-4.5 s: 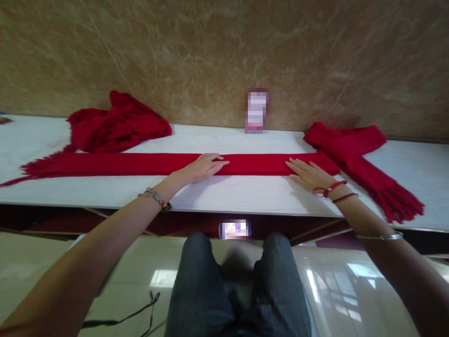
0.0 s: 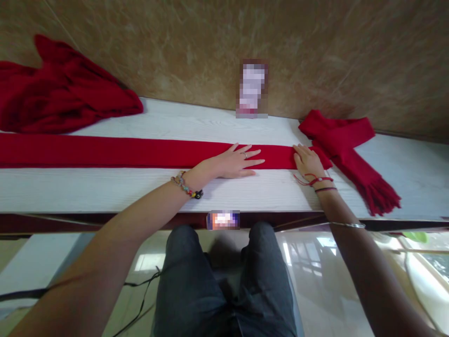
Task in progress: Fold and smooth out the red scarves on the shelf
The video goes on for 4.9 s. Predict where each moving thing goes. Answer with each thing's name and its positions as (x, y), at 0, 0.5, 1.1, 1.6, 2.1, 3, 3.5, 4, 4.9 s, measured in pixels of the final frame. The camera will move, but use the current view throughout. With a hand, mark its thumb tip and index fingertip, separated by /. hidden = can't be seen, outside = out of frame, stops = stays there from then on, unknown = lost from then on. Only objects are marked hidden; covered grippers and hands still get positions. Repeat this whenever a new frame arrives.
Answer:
left hand: (255, 175)/(264, 162) (256, 170)/(263, 159) (255, 171)/(261, 159) (207, 168)/(214, 155) (148, 154)/(146, 143) (25, 150)/(3, 146) unknown
right hand: (295, 155)/(290, 145) (281, 159)/(274, 151) (277, 154)/(272, 147) (268, 152)/(263, 146) (249, 149)/(245, 140) (209, 159)/(206, 147) (126, 169)/(123, 153) (126, 172)/(124, 156) (248, 159)/(243, 147)

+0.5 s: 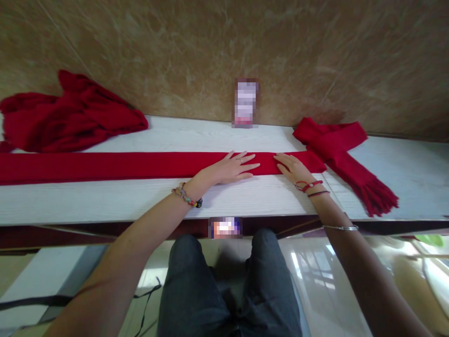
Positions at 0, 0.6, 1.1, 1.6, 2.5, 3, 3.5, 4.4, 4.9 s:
left hand: (253, 177)/(260, 166) (253, 178)/(258, 166) (206, 176)/(213, 164) (153, 166)/(151, 156) (45, 168)/(27, 165) unknown
right hand: (278, 165)/(271, 158) (273, 161)/(269, 154) (264, 159)/(260, 153) (246, 157)/(242, 149) (208, 169)/(206, 157) (133, 181)/(130, 166) (132, 184)/(131, 169) (246, 166)/(241, 156) (283, 160)/(281, 151)

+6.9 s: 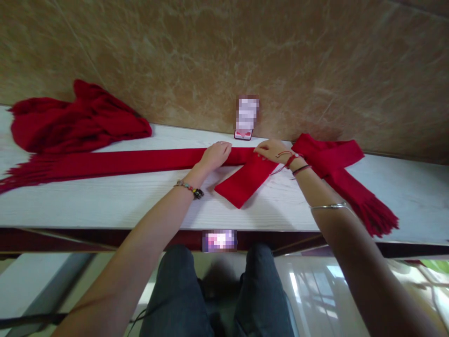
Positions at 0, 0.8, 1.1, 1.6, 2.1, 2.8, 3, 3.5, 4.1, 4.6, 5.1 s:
left hand: (232, 148)/(233, 152) (236, 160)/(239, 154) (239, 158)/(238, 159) (242, 162)/(240, 166) (250, 173)/(247, 161) (242, 171)/(236, 160) (242, 166)/(242, 158) (239, 166)/(238, 156) (238, 166)/(235, 155) (231, 161)/(228, 150) (233, 159)/(234, 148)
right hand: (260, 148)/(256, 150) (255, 163)/(254, 153) (264, 156)/(259, 150) (264, 159)/(261, 151) (265, 155)/(263, 143) (257, 164)/(247, 162) (268, 160)/(259, 159) (251, 164)/(250, 152) (250, 167)/(250, 154) (248, 168)/(244, 156) (247, 168)/(243, 160)

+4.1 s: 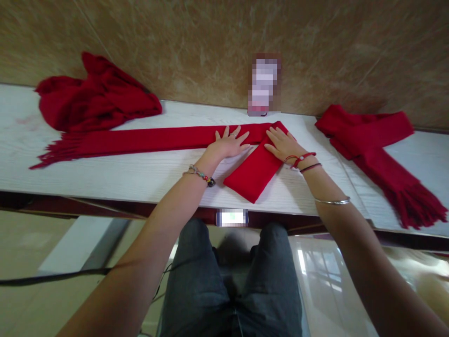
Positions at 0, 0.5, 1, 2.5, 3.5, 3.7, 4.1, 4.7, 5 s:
left hand: (250, 144)/(248, 132) (243, 138)/(240, 127) (246, 137)/(247, 124) (248, 139)/(244, 129) (209, 140)/(210, 130) (166, 141)/(169, 131) (126, 143)/(126, 133) unknown
right hand: (264, 145)/(264, 131) (261, 146)/(258, 133) (260, 147)/(256, 137) (262, 147)/(256, 139) (262, 151)/(254, 148) (261, 150)/(254, 148) (234, 139)/(229, 137) (210, 151)/(204, 146) (256, 139)/(249, 139)

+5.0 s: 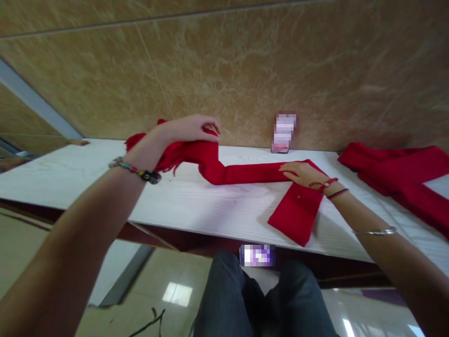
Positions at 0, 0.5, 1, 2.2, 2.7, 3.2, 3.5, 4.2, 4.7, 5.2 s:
red fringed scarf: (242, 173) (277, 188) (276, 193) (285, 191) (280, 187) (278, 185) (277, 183) (275, 181) (286, 180) (287, 184)
left hand: (218, 138)/(218, 136) (271, 171)/(280, 176) (266, 182)/(279, 185) (292, 183)/(292, 184) (291, 182)/(289, 172) (274, 181)/(277, 175) (272, 181)/(275, 174) (275, 176)/(279, 169) (274, 173)/(280, 164) (283, 186)/(289, 175)
right hand: (283, 173)/(276, 173) (298, 186)/(283, 184) (296, 190)/(290, 190) (303, 173)/(302, 173) (290, 171)/(290, 172) (315, 173)/(314, 175) (301, 193)/(304, 195) (295, 186)/(291, 188) (340, 175)/(337, 177) (331, 188)/(326, 177)

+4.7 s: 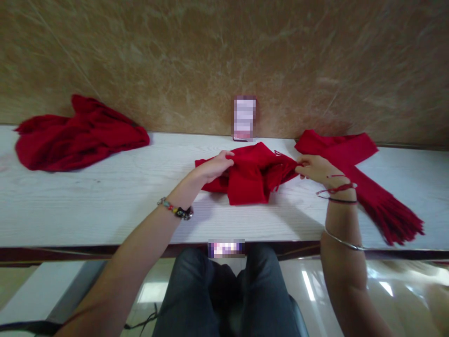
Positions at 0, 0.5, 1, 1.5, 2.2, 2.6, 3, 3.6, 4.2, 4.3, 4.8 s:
red fringed scarf: (246, 172) (248, 176) (250, 174) (245, 168) (257, 167) (255, 169) (256, 170) (255, 184) stops
left hand: (232, 166)/(238, 156) (242, 179)/(249, 166) (252, 194)/(249, 159) (226, 184)/(242, 159) (232, 195)/(250, 174) (257, 192)/(271, 182) (262, 183)/(275, 182) (244, 202)/(265, 210) (235, 171)/(238, 164) (236, 171)/(240, 163) (238, 192)/(258, 177)
right hand: (293, 164)/(291, 167) (286, 177)/(283, 166) (277, 165)/(279, 153) (271, 157)/(276, 147) (287, 158)/(287, 148) (266, 166)/(260, 156) (270, 173)/(261, 157) (276, 169)/(261, 157) (277, 168)/(261, 167) stops

